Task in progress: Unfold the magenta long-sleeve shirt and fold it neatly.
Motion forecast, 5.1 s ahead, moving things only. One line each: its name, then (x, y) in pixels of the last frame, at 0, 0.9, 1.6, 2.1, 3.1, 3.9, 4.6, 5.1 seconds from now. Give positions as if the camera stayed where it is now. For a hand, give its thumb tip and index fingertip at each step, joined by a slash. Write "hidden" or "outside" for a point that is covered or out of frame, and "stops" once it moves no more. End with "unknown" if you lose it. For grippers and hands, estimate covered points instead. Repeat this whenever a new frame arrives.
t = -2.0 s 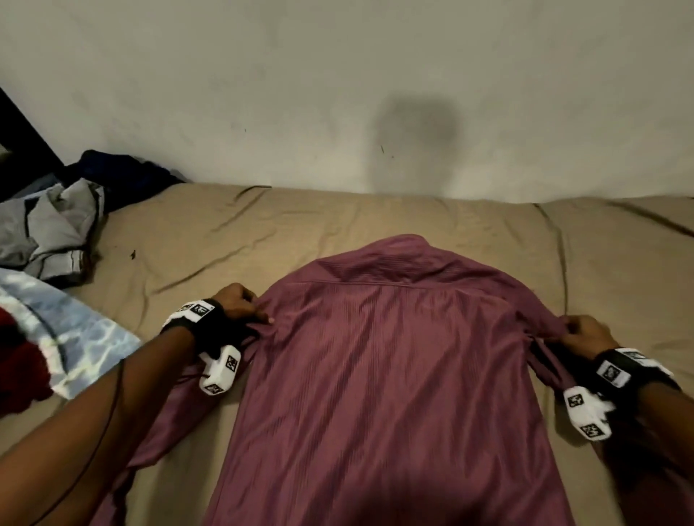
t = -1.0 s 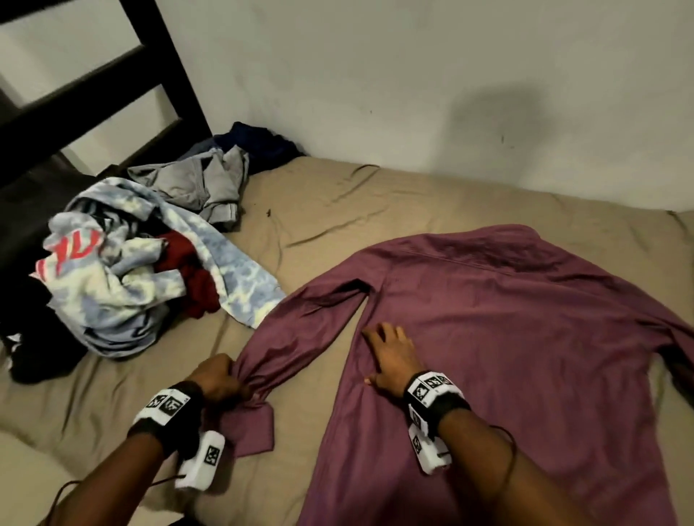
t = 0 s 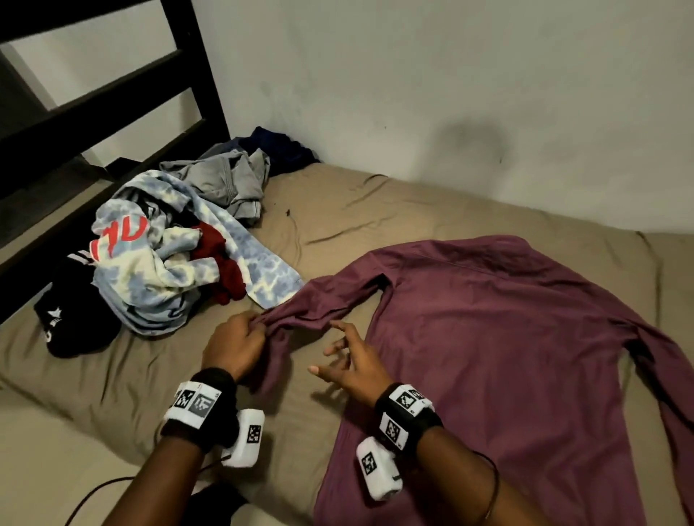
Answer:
magenta long-sleeve shirt: (493, 380) (507, 439) (564, 464) (536, 440) (531, 418) (517, 402) (535, 430) (535, 428)
left hand: (265, 323)/(268, 327) (362, 482)/(346, 488) outside/(480, 504) outside outside/(400, 508) outside/(408, 429) outside/(457, 427) outside/(454, 424)
right hand: (311, 367)/(329, 324) (569, 328)/(557, 318) outside outside (433, 455)/(441, 404) (497, 311)/(507, 303) outside outside

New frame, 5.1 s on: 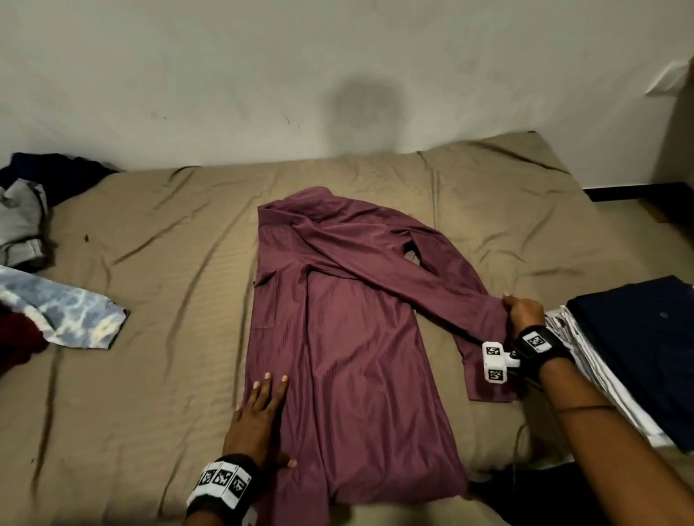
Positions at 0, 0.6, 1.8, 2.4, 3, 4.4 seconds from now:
magenta long-sleeve shirt: (347, 342) (345, 343) (322, 347) (328, 348) (333, 348) (334, 330)
left hand: (296, 460)/(275, 370) (297, 459)/(277, 369) (266, 441)/(276, 437) (254, 457)/(233, 482) (288, 456)/(266, 461) (233, 424)/(240, 427)
right hand: (500, 299)/(501, 308) (471, 313)/(475, 311) (258, 442)/(279, 377) (267, 449)/(281, 386) (421, 451)/(449, 437) (274, 356)/(293, 303)

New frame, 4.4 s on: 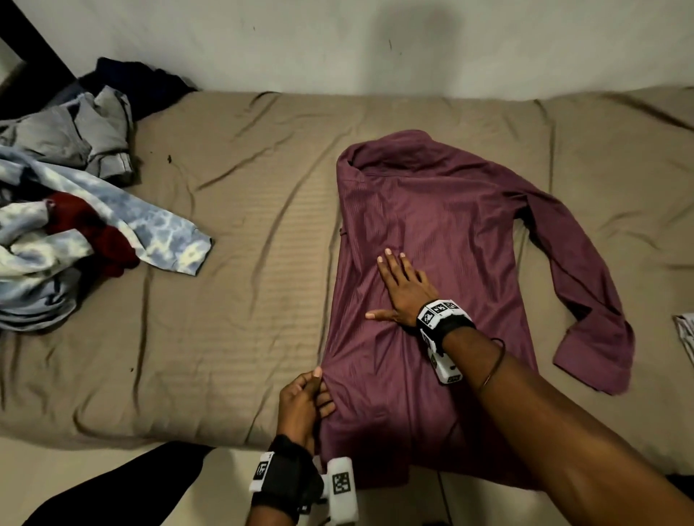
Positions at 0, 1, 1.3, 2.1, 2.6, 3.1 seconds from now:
magenta long-sleeve shirt: (434, 295) (434, 303) (431, 305) (446, 323) (437, 300) (429, 271)
left hand: (320, 372)/(327, 376) (381, 431)/(328, 384) (406, 468)/(365, 385) (520, 416)/(506, 433) (399, 395)/(387, 320) (356, 339)/(356, 319)
right hand: (365, 312)/(383, 258) (359, 329)/(376, 257) (363, 372)/(372, 319) (507, 445)/(540, 432) (388, 311)/(381, 274) (343, 209)/(355, 173)

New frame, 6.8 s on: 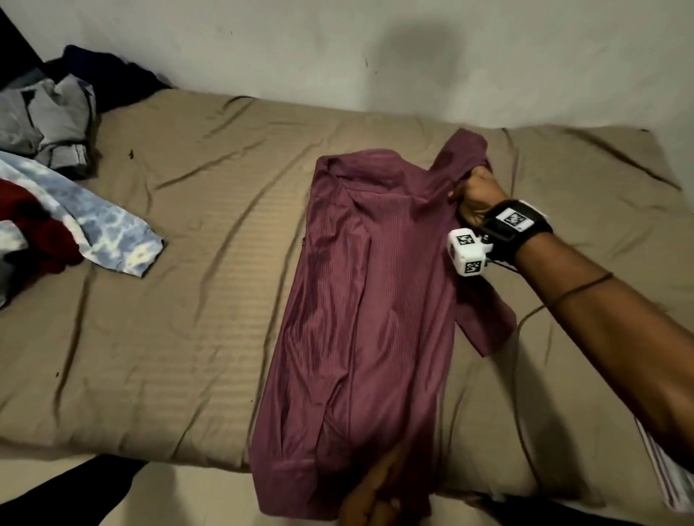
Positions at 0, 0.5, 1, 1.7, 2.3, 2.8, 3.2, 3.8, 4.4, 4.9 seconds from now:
magenta long-sleeve shirt: hidden (351, 316) (353, 318) (352, 315) (362, 320) (351, 307) (355, 311) (331, 314) (355, 330) (354, 327)

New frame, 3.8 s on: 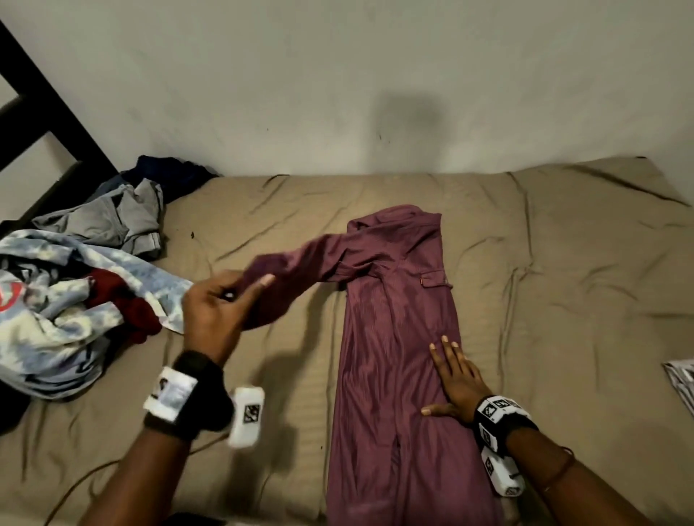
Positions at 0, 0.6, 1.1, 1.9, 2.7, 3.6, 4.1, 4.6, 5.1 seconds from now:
magenta long-sleeve shirt: (398, 352) (411, 368) (408, 366) (401, 346) (403, 341) (405, 368) stops
left hand: (273, 280)/(267, 279) (442, 434)/(421, 456) (401, 456)/(411, 482) (413, 432)/(408, 399) (408, 338)/(382, 276) (342, 484)/(357, 429) (336, 459)/(362, 420) (369, 465)/(334, 403) (347, 477)/(364, 454)
right hand: (418, 408)/(435, 343) (450, 441)/(441, 425) (468, 479)/(468, 480) (400, 326)/(407, 285) (409, 314)/(413, 259) (480, 492)/(457, 416) (476, 468)/(429, 433) (473, 466)/(428, 433) (473, 479)/(423, 454)

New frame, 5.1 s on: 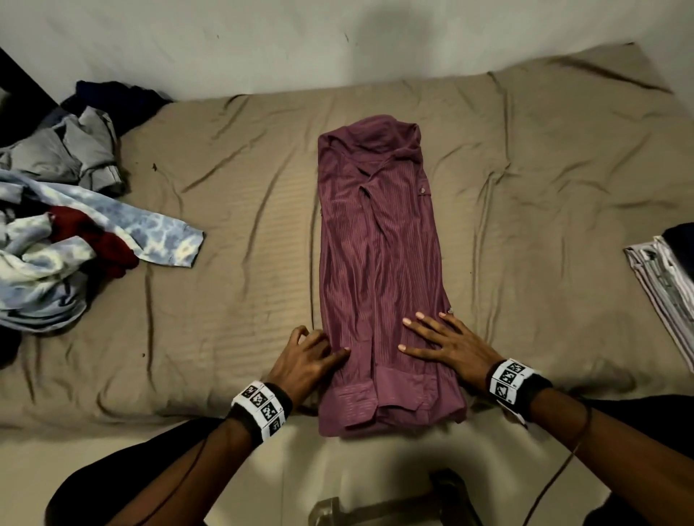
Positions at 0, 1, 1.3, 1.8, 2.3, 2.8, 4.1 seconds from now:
left hand: (333, 369)/(347, 349) (346, 287)/(343, 304) (340, 317)/(346, 325) (378, 320)/(360, 311) (404, 292)/(414, 303) (362, 276)/(340, 270) (425, 283)/(413, 269)
right hand: (446, 361)/(401, 344) (431, 299)/(423, 303) (443, 306)/(435, 297) (441, 341)/(454, 326) (428, 357)/(437, 339) (441, 368)/(445, 357) (420, 361)/(426, 338)

